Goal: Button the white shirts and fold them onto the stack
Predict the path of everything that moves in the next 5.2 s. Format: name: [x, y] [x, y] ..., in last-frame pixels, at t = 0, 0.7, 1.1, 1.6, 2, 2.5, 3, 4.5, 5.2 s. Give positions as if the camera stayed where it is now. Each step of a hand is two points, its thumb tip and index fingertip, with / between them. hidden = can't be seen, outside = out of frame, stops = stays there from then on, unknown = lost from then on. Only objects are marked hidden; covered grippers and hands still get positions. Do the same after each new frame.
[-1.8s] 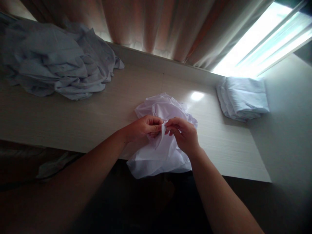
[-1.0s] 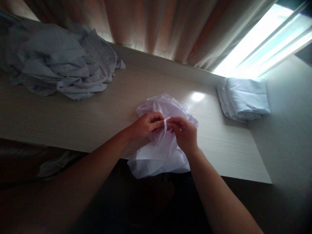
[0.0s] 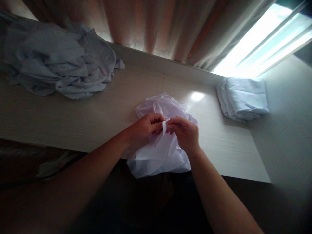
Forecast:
left hand: [168, 125]/[165, 129] [169, 122]/[165, 129] [169, 123]/[166, 132] [169, 124]/[165, 131] [168, 126]/[163, 132] [166, 122]/[162, 131] [166, 124]/[168, 127] [163, 115]/[158, 122] [158, 108]/[159, 115]

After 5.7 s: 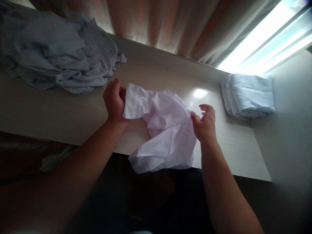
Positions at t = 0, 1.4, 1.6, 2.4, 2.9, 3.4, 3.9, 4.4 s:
white collared shirt: [165, 129] [146, 120] [145, 119] [151, 133] [152, 141] [151, 142] [151, 139] [151, 139]
left hand: [120, 77]/[121, 93] [130, 96]/[129, 96] [130, 93]/[131, 95] [157, 105]/[161, 99] [171, 115]/[165, 122] [169, 115]/[170, 119] [170, 116]/[168, 123] [172, 116]/[169, 120]
right hand: [191, 113]/[198, 108] [172, 125]/[178, 113] [181, 121]/[190, 111] [206, 108]/[210, 111] [185, 118]/[170, 121] [173, 118]/[171, 113] [171, 121]/[172, 118] [170, 122]/[170, 119]

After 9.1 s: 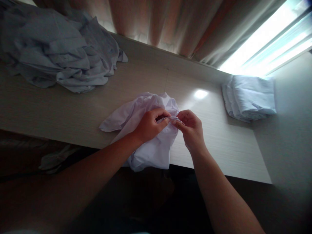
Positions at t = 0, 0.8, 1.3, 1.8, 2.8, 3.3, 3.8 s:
right hand: [173, 122]/[179, 120] [173, 122]/[180, 120] [173, 124]/[174, 122] [173, 125]/[172, 126] [174, 119]/[177, 121] [170, 121]/[170, 122] [171, 123]/[181, 117]

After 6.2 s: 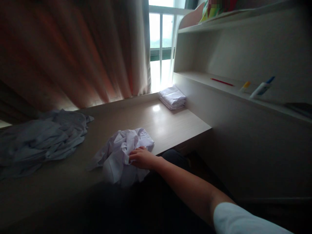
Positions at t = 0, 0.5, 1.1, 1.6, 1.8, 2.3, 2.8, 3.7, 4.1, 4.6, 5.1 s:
white collared shirt: [124, 155] [132, 155] [134, 161] [137, 170] [141, 173] [145, 170] [147, 180] [140, 190] [145, 181] [141, 181] [136, 202]
right hand: [132, 165]/[129, 163] [142, 148]/[144, 139] [158, 143]/[151, 138] [153, 143]/[148, 144] [152, 145]/[148, 146] [154, 147]/[151, 150] [160, 155]/[150, 152] [150, 168]/[153, 168] [157, 154]/[150, 133] [173, 173]/[169, 169] [172, 172]/[175, 174]

